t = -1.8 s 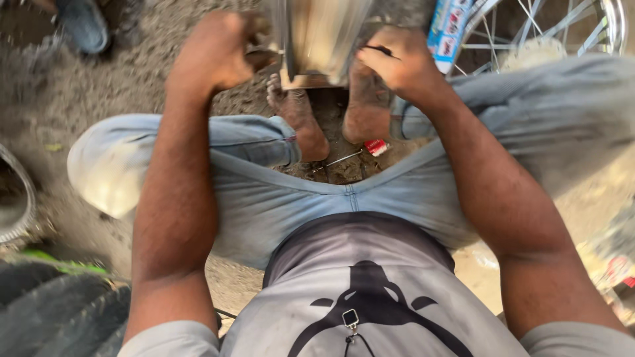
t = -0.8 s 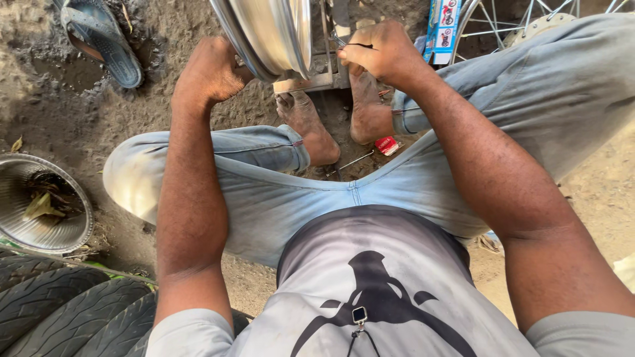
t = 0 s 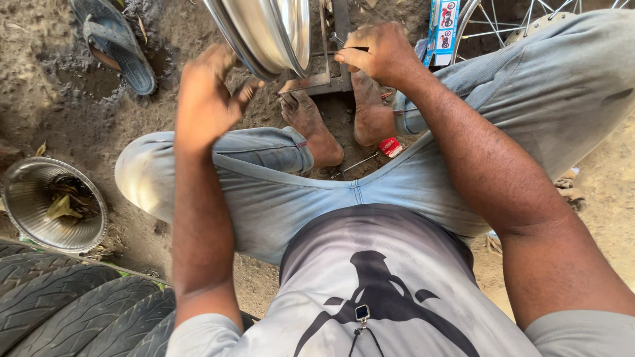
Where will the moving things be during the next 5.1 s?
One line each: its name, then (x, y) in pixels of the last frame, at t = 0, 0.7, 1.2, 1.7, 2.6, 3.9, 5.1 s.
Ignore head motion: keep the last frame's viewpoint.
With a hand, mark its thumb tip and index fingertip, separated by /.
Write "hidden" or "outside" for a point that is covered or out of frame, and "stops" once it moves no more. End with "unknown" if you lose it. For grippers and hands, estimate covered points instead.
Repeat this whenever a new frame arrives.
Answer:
left hand: (264, 84)/(255, 57) (285, 80)/(276, 68) (287, 81)/(280, 67) (288, 81)/(282, 69) (290, 78)/(283, 68) (292, 73)/(287, 65) (280, 74)/(262, 50)

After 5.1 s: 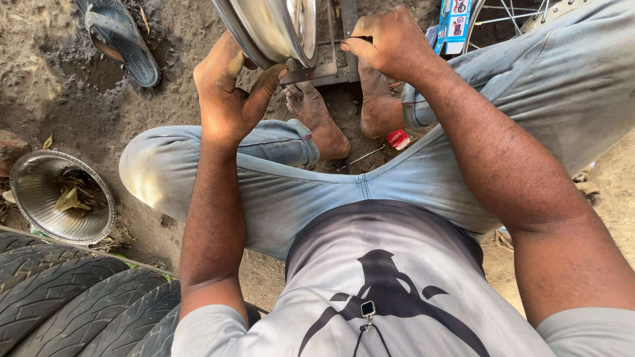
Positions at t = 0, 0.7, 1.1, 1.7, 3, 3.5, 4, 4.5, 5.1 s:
chrome spoked wheel rim: (270, 28) (271, 32) (271, 33) (269, 35) (265, 39) (266, 39) (270, 31) outside outside
small metal spoke wrench: (360, 39) (361, 40) (361, 39) (361, 40) (357, 44) (358, 44) (371, 31) outside outside
left hand: (286, 65)/(268, 40) (291, 68)/(274, 42) (290, 68)/(274, 46) (293, 72)/(286, 51) (293, 79)/(286, 64) (280, 74)/(277, 60) (271, 57)/(270, 42) outside outside
right hand: (342, 48)/(362, 46) (343, 48)/(361, 46) (344, 47)/(359, 45) (345, 48)/(358, 44) (342, 53)/(356, 49) (343, 52)/(357, 49) (362, 38)/(366, 27) outside outside

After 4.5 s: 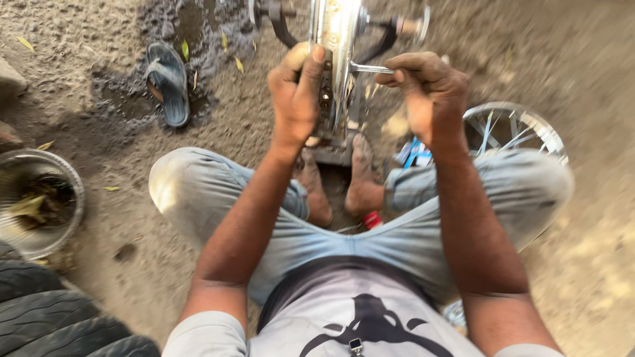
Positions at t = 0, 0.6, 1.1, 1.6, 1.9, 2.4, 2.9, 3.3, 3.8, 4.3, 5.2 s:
chrome spoked wheel rim: (335, 55) outside outside outside outside outside outside outside outside (347, 1) (338, 36)
small metal spoke wrench: (375, 69) (374, 55) (379, 27) (391, 37) (389, 33) (385, 26) (381, 19) (378, 41) (375, 64) (400, 128) (378, 135)
left hand: (320, 55)/(326, 66) (339, 66)/(330, 49) (341, 63)/(331, 40) (342, 66)/(338, 53) (339, 58)/(335, 44) (340, 56)/(336, 48) (341, 64)/(334, 54) (340, 65)/(332, 59) (340, 65)/(333, 64) outside (288, 83)/(282, 56)
right hand: (395, 71)/(388, 65) (385, 55)/(378, 50) (382, 38)/(377, 32) (367, 47)/(371, 36) (362, 49)/(369, 44) (356, 70)/(352, 85) (375, 28)/(378, 8) (371, 54)/(385, 53) (373, 64)/(380, 65) (404, 132)/(405, 132) (428, 102)/(422, 93)

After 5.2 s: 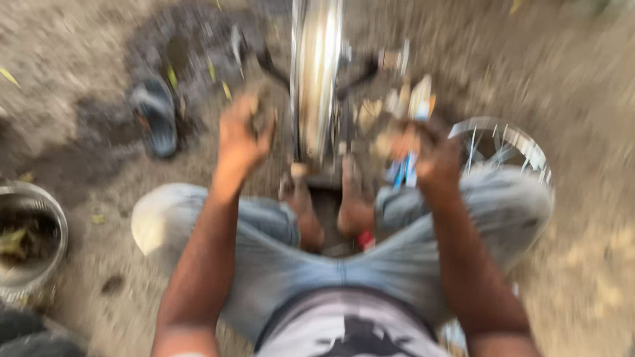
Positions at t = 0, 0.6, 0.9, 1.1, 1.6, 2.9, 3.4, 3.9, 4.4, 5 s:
chrome spoked wheel rim: (317, 74) (292, 138) (293, 143) (297, 143) (299, 143) (361, 116) (360, 118) (375, 110) (370, 114) (365, 118)
small metal spoke wrench: (361, 162) (349, 166) (349, 167) (350, 166) (351, 166) hidden hidden hidden hidden hidden
left hand: (272, 119)/(264, 95) (293, 133)/(284, 123) (295, 134)/(284, 128) (300, 134)/(288, 129) (303, 137)/(292, 130) (304, 132)/(297, 124) (304, 133)/(296, 124) (296, 157)/(297, 156) (296, 149)/(295, 147) (295, 151)/(293, 150)
right hand: (404, 135)/(399, 127) (336, 166)/(348, 171) (337, 169)/(347, 176) (341, 168)/(349, 175) (342, 168)/(351, 176) (350, 161)/(354, 168) (353, 161)/(356, 165) (352, 160)/(356, 164) (351, 159)/(357, 167) (352, 158)/(362, 167)

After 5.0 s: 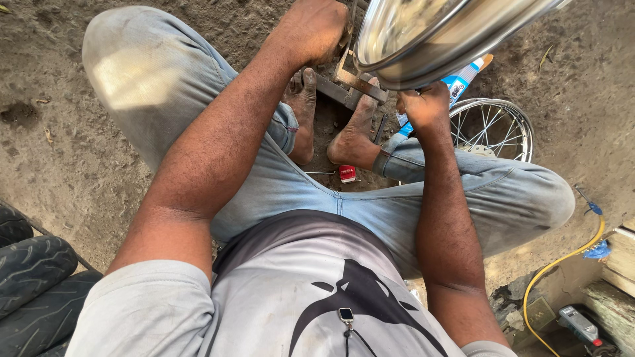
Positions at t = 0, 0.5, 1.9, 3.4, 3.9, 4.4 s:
chrome spoked wheel rim: (442, 35) hidden (449, 44) (439, 54) (385, 19) (388, 16)
right hand: (398, 80)/(399, 95) (397, 77)/(400, 99) (397, 76)/(401, 100) (398, 80)/(399, 100) (396, 78)/(393, 81) (411, 80)/(411, 81)

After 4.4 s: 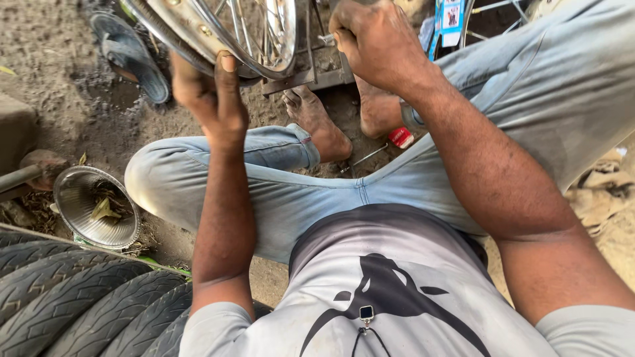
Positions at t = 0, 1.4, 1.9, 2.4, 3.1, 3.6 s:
chrome spoked wheel rim: (223, 35) outside outside outside outside outside
left hand: (223, 56)/(196, 38) outside outside outside outside outside
right hand: (338, 29)/(339, 30) outside outside outside (267, 10)/outside outside/(334, 4)

